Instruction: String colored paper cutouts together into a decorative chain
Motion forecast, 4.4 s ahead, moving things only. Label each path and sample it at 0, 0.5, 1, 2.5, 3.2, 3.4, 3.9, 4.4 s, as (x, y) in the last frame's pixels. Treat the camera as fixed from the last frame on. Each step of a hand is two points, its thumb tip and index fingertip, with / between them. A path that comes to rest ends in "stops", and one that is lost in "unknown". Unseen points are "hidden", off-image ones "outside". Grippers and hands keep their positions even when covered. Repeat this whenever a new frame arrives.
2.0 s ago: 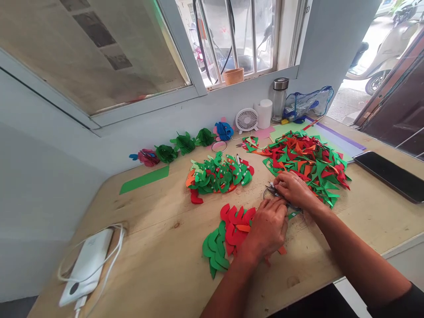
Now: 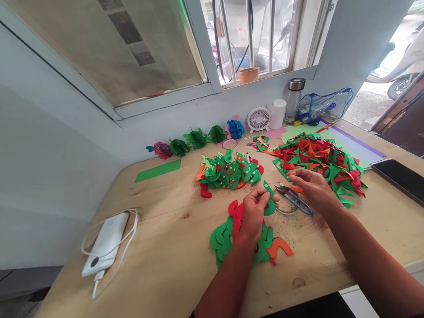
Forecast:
green curved paper cutout: (270, 198) (262, 196) (263, 196) (263, 191) stops
left hand: (271, 192)/(271, 196) (261, 190)/(258, 189) (262, 190)/(260, 191) (263, 191)/(264, 190) stops
right hand: (289, 177)/(289, 177) (267, 189)/(269, 193) stops

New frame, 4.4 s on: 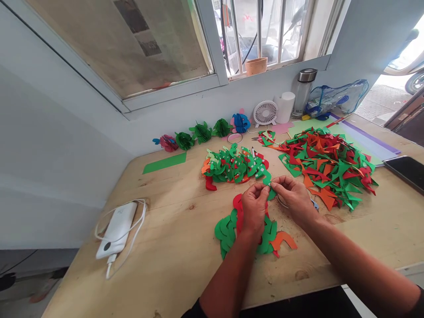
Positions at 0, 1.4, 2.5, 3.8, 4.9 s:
green curved paper cutout: (269, 185) (268, 184) (272, 185) (298, 192) (302, 192)
blue-handled thread snips: (314, 204) (314, 204) (314, 204) (287, 185) (289, 186)
left hand: (271, 187)/(270, 187) (270, 188)/(270, 189) (273, 189)/(272, 192) (291, 207)/(293, 208) (293, 206)/(296, 208)
right hand: (270, 183)/(272, 185) (270, 183)/(271, 186) (274, 180)/(273, 188) (292, 180)/(289, 182) (292, 179)/(292, 183)

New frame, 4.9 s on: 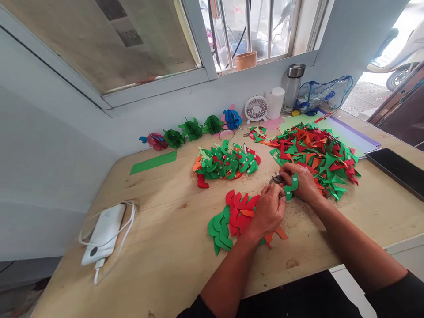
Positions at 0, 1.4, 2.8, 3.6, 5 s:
green curved paper cutout: (291, 185) (259, 171) (250, 167) stops
blue-handled thread snips: (279, 180) (291, 189) stops
left hand: (283, 199)/(286, 201) (260, 182)/(259, 179) (254, 180)/(254, 177) (253, 180)/(253, 177) (250, 179)/(251, 178)
right hand: (282, 173)/(283, 178) (265, 172)/(267, 162) (259, 181)/(253, 178) (259, 180)/(253, 179) (254, 185)/(248, 181)

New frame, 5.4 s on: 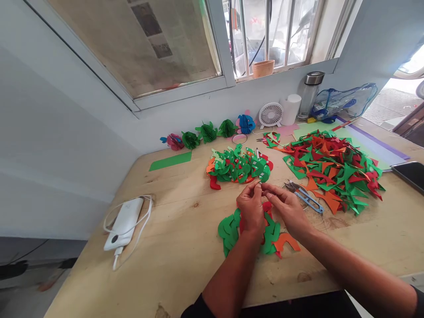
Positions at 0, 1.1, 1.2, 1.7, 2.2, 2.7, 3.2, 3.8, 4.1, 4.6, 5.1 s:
green curved paper cutout: (262, 171) (255, 172) (255, 172) (262, 172) (263, 171) (255, 172) (255, 176) (259, 173) stops
left hand: (259, 185)/(261, 182) (259, 184)/(260, 184) (259, 184)/(260, 184) (260, 183)/(261, 181) (264, 184)/(265, 181) (259, 183)/(258, 179) (261, 183)/(260, 181) (264, 184)/(264, 183) (263, 184)/(264, 183) (263, 182)/(266, 181) (268, 186)/(272, 183)
right hand: (265, 193)/(259, 186) (265, 198)/(256, 188) (265, 198)/(257, 189) (266, 193)/(261, 184) (269, 192)/(264, 184) (269, 193)/(263, 184) (269, 193)/(264, 185) (268, 193)/(264, 186) (270, 192)/(265, 187) (276, 185)/(271, 178) (275, 187)/(273, 188)

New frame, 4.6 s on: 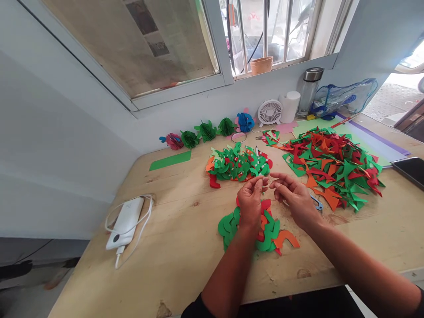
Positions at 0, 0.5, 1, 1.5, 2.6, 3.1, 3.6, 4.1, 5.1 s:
green curved paper cutout: (260, 169) (260, 172) (257, 172) (258, 172) (257, 178) (244, 166) (260, 175) (269, 175) (273, 177)
left hand: (262, 180)/(265, 179) (267, 184)/(271, 181) (268, 184)/(271, 182) (265, 184)/(269, 183) (249, 180)/(254, 174) (249, 174)/(252, 176) (262, 182)/(260, 180) (270, 186)/(269, 183) (271, 186)/(271, 186)
right hand: (274, 183)/(270, 176) (274, 185)/(271, 186) (273, 185)/(271, 187) (275, 184)/(273, 187) (276, 181)/(278, 187) (279, 179)/(280, 184) (272, 183)/(274, 188) stops

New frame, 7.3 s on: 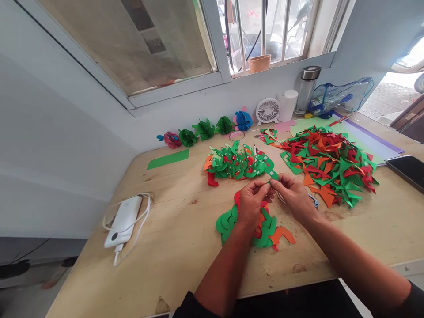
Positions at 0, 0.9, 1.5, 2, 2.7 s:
green curved paper cutout: (272, 173) (261, 173) (259, 187) (281, 195) (295, 205)
blue-handled thread snips: (313, 201) (313, 201) (313, 201) (299, 191) (289, 183)
left hand: (269, 184)/(269, 188) (263, 181)/(254, 172) (261, 182)/(256, 180) (282, 195)/(284, 191) (289, 207)/(299, 202)
right hand: (270, 181)/(272, 189) (266, 187)/(271, 196) (264, 188)/(266, 196) (291, 175)/(288, 175) (289, 177)/(289, 179)

